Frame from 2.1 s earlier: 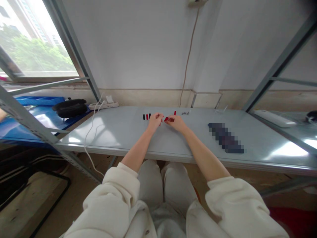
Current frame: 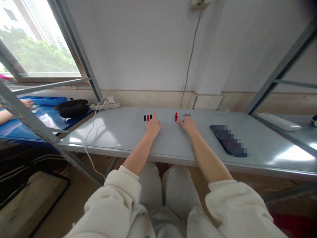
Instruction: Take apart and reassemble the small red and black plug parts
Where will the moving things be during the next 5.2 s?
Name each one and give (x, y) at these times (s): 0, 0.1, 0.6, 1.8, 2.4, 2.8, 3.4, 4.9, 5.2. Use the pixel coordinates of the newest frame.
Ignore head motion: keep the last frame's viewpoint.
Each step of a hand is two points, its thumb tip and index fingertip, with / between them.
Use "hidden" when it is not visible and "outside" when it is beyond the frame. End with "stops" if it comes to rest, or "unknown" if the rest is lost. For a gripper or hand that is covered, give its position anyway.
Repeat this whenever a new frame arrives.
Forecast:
small black plug: (151, 117) (151, 117) hidden (165, 116) (163, 116) (167, 116) (164, 117) (176, 120) (176, 120)
left hand: (159, 121)/(154, 112) (158, 121)/(152, 112) (156, 119)/(156, 115) (162, 113)/(163, 117) (160, 112)/(161, 116) (165, 113)/(165, 115) (168, 118)/(165, 119) (168, 124)/(168, 126) (167, 124)/(168, 126)
right hand: (177, 121)/(183, 122) (178, 119)/(183, 121) (174, 119)/(175, 123) (170, 113)/(171, 121) (169, 117)/(168, 117) (170, 118)/(169, 118) (169, 122)/(168, 122) (176, 123)/(177, 124) (176, 123)/(177, 124)

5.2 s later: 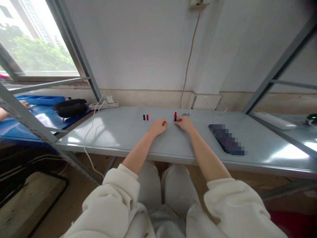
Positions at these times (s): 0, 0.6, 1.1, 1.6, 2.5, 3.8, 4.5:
small red plug: (147, 117) (147, 117) (152, 117) (157, 118) (166, 114) (165, 115) (161, 113)
left hand: (167, 123)/(167, 126) (163, 121)/(163, 118) (153, 119)/(147, 111) (156, 117)/(157, 115) (164, 113)/(164, 115) (164, 111)/(165, 115) (164, 114)/(164, 115)
right hand: (175, 123)/(177, 124) (177, 123)/(179, 125) (177, 123)/(180, 124) (175, 121)/(178, 125) (169, 113)/(171, 118) (168, 119)/(167, 118) (173, 122)/(171, 122)

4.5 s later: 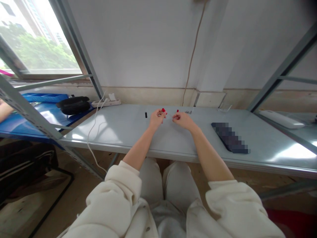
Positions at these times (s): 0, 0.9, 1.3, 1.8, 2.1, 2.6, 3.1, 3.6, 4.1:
small red plug: (163, 110) (176, 119) stops
small black plug: (146, 115) (146, 115) (146, 115) (146, 115) (146, 115) (153, 115) (160, 114) stops
left hand: (166, 112)/(165, 113) (178, 122)/(176, 122) (177, 122)/(176, 122) (178, 123)/(175, 121) (163, 115)/(163, 113) (149, 113)/(148, 112) (158, 112)/(160, 113) (161, 115)/(162, 115) (160, 115)/(161, 114)
right hand: (175, 120)/(173, 120) (182, 124)/(183, 123) (182, 123)/(183, 123) (181, 124)/(183, 124) (181, 124)/(184, 124) (167, 109)/(172, 111) (163, 117)/(163, 114) (164, 117)/(165, 119) (164, 118)/(165, 119)

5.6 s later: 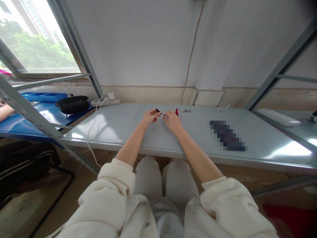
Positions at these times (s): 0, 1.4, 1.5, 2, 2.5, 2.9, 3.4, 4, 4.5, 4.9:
small black plug: (158, 110) (174, 122) (174, 121) (174, 122) (169, 108) (165, 108) (166, 111) (166, 111) (166, 112) (166, 113)
left hand: (162, 113)/(160, 113) (176, 125)/(173, 125) (176, 125)/(173, 124) (175, 122)/(176, 121) (167, 109)/(167, 109) (161, 107)/(160, 108) (164, 111)/(163, 111) stops
right hand: (164, 117)/(163, 116) (181, 125)/(182, 124) (181, 125)/(182, 125) (181, 125)/(182, 125) (178, 115)/(180, 114) (169, 117)/(170, 116) (170, 119)/(171, 118) stops

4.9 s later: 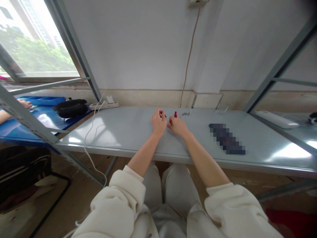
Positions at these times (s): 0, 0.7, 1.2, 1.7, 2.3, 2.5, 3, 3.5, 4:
small black plug: (165, 116) (171, 111) (169, 112) (150, 115) stops
left hand: (163, 113)/(163, 113) (171, 116)/(172, 109) (168, 114)/(167, 110) (152, 117)/(152, 117) (150, 121)/(149, 121) (149, 121)/(147, 121) (153, 117)/(146, 111) (175, 124)/(177, 117) (174, 125)/(175, 123)
right hand: (169, 124)/(169, 123) (172, 116)/(172, 116) (169, 116)/(170, 117) (168, 117)/(169, 117) (170, 116)/(170, 116) (171, 115)/(170, 116) (193, 108)/(193, 104) (186, 127)/(183, 126) (181, 128)/(181, 127)

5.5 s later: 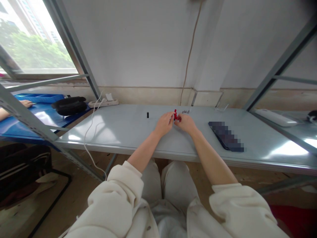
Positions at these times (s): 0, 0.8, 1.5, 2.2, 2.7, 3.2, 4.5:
small red plug: (175, 117) (176, 120) (175, 121) (157, 117) (152, 115) stops
left hand: (173, 118)/(176, 114) (174, 118)/(174, 117) (174, 119)/(174, 119) (138, 107)/(140, 111) (139, 107)/(142, 111) (140, 107)/(142, 111) (174, 121)/(178, 113)
right hand: (176, 122)/(176, 120) (175, 124)/(175, 123) (174, 123)/(174, 123) (156, 121)/(157, 121) (152, 119)/(152, 119) (151, 119)/(152, 118) unknown

